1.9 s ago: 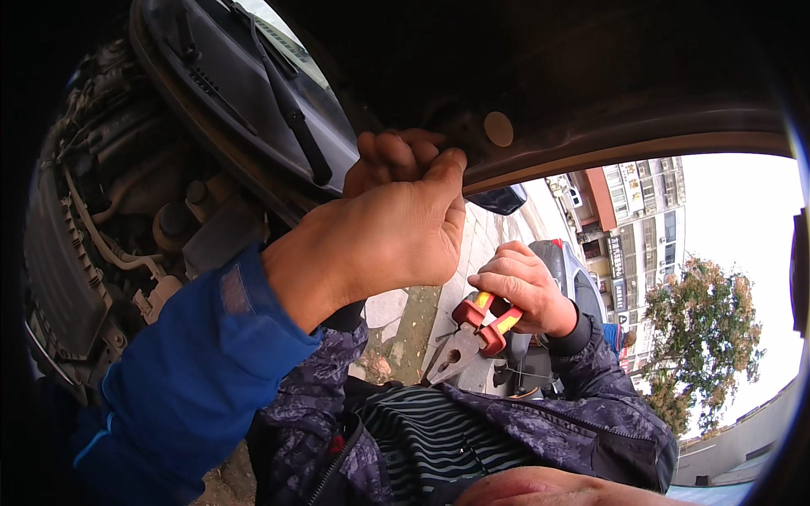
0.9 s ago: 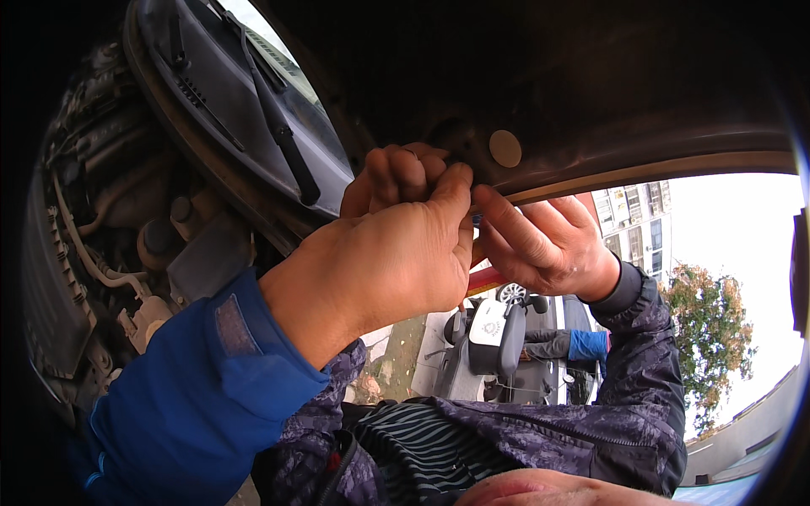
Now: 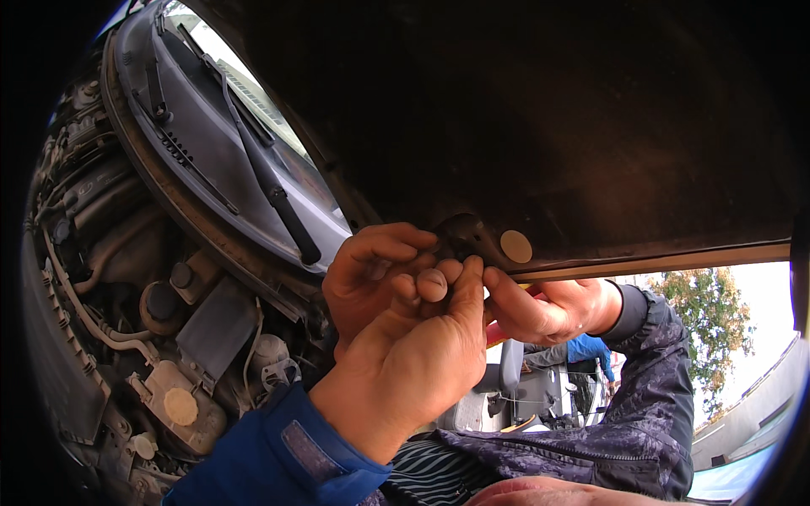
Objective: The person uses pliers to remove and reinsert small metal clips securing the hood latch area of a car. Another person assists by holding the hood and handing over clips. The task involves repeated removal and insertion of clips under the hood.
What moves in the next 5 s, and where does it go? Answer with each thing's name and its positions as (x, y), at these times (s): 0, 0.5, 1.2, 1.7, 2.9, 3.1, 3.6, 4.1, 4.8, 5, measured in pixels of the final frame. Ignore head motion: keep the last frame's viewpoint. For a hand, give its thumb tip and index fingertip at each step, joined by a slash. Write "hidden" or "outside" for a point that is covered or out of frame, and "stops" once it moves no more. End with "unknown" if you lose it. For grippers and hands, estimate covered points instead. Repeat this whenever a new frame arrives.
small metal pin clip: hidden (437, 282) (447, 284) (448, 284) (450, 284) (452, 288) (450, 284) stops
left hand: (434, 283)/(403, 287) (437, 304)/(416, 315) (441, 300)/(429, 311) (427, 290)/(412, 323) (429, 296)/(401, 345) (429, 302)/(405, 346) (433, 287)/(405, 331) (430, 299)/(404, 342) (421, 287)/(401, 337) (414, 284)/(394, 328)

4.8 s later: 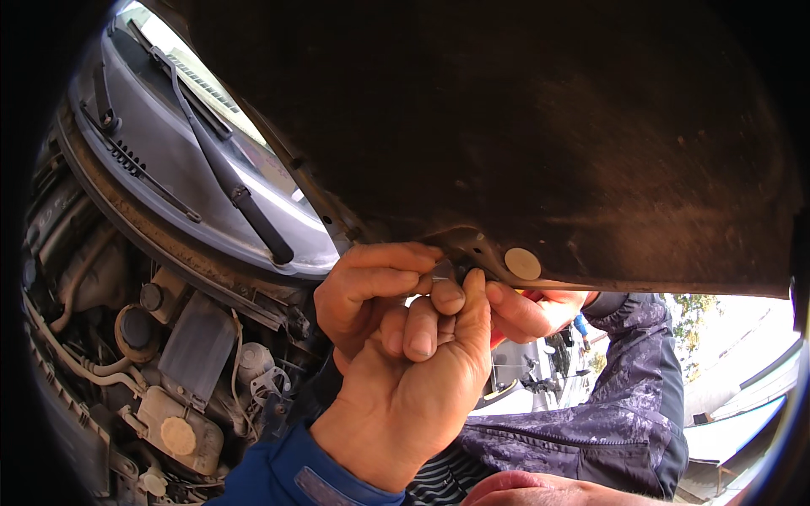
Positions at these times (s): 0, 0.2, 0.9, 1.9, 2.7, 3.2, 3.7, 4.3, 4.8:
red and yellow pliers: hidden (490, 336) (486, 331) (472, 345) (476, 341) (477, 332) (483, 334) (494, 341) (494, 344)
left hand: (406, 283)/(393, 343) (398, 280)/(385, 335) (391, 264)/(391, 304) (403, 229)/(393, 271) (376, 259)/(365, 296) (384, 274)/(367, 314) (420, 281)/(379, 309) (389, 271)/(371, 313) (399, 284)/(374, 329)

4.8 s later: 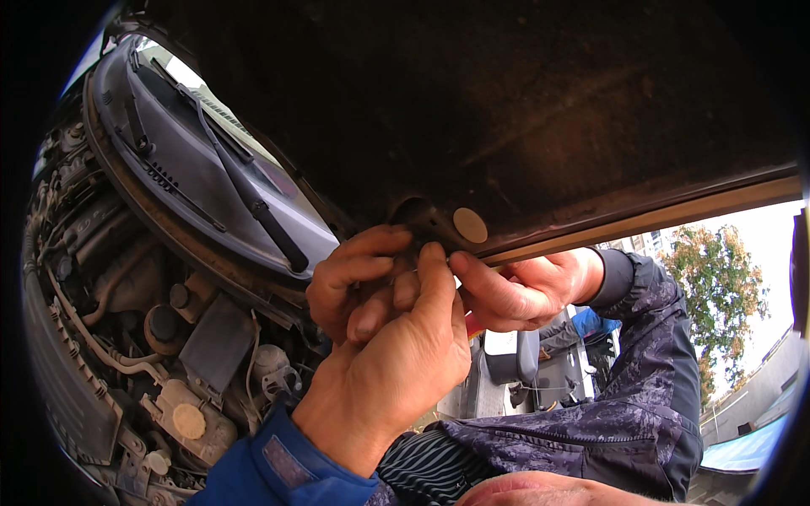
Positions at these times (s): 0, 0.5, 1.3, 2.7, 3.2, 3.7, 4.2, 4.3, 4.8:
red and yellow pliers: (475, 325) (471, 323) (463, 365) (454, 360) (414, 324) (467, 462) (433, 452) (441, 427) (420, 479)
left hand: (388, 274)/(361, 311) (380, 246)/(363, 303) (369, 260)/(339, 287) (403, 239)/(390, 243) (385, 217)/(373, 215) (395, 209)/(380, 210) (389, 204)/(384, 208) (386, 202)/(382, 205) (392, 195)/(383, 197)
right hand: (462, 318)/(464, 268) (462, 305)/(456, 271) (493, 306)/(490, 299) (487, 355)/(461, 321) (476, 326)/(489, 286) (529, 379)/(520, 464) (521, 372)/(479, 463) (526, 353)/(486, 429) (511, 360)/(463, 422)

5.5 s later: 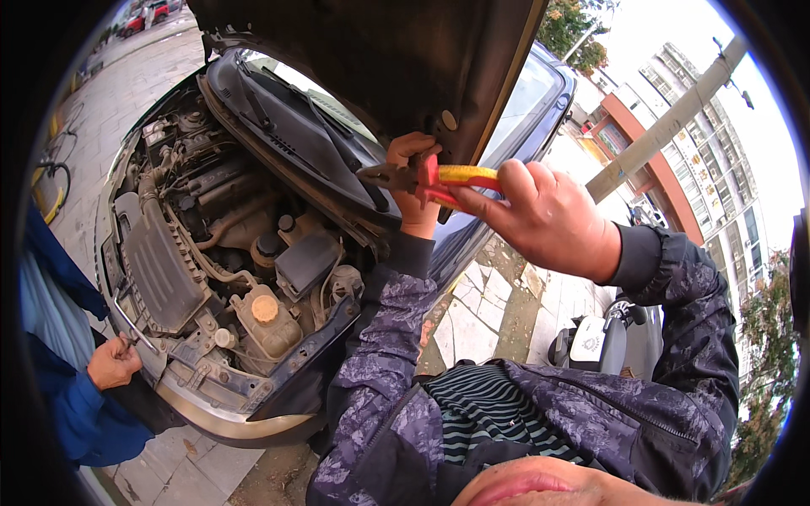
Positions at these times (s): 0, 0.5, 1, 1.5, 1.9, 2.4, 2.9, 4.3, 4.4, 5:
red and yellow pliers: (428, 180) (420, 211) (465, 273) (467, 274) (468, 277) (462, 214) (464, 261) (453, 268) (460, 270) (370, 402)
small metal pin clip: hidden hidden (438, 187) (429, 160) hidden hidden hidden hidden (396, 166) (367, 344)
left hand: (437, 145)/(430, 144) (435, 144)/(426, 143) (446, 171)/(439, 174) (422, 164)/(412, 158) (427, 158)/(417, 154) (436, 154)/(428, 152) (436, 154)/(428, 153) (388, 153)/(389, 152) (381, 169)/(382, 165) (357, 337)/(358, 339)
right hand: (494, 212)/(460, 185) (502, 235)/(479, 217) (517, 277)/(500, 266) (513, 285)/(492, 269) (514, 289)/(495, 272) (508, 235)/(507, 213) (497, 228)/(522, 219) (507, 288)/(520, 269) (500, 294)/(514, 273) (408, 421)/(407, 387)

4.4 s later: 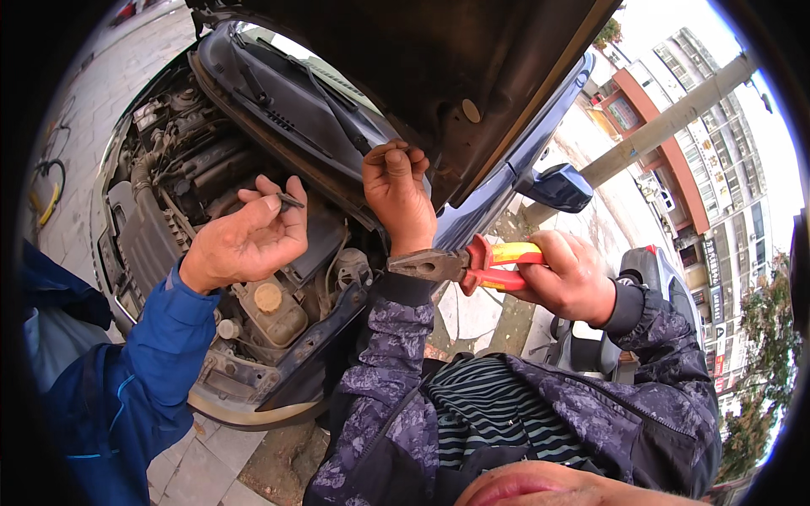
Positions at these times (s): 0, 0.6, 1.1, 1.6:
red and yellow pliers: (476, 264) (380, 403) (376, 451) (308, 491)
small metal pin clip: (408, 148) (374, 333) (324, 378) hidden
left hand: (391, 152)/(391, 146) (364, 327)/(366, 327) (318, 378)/(321, 375) (289, 466)/(284, 452)
right hand: (516, 291)/(533, 272) (418, 422)/(418, 389) (425, 446)/(419, 423) (362, 499)/(352, 484)

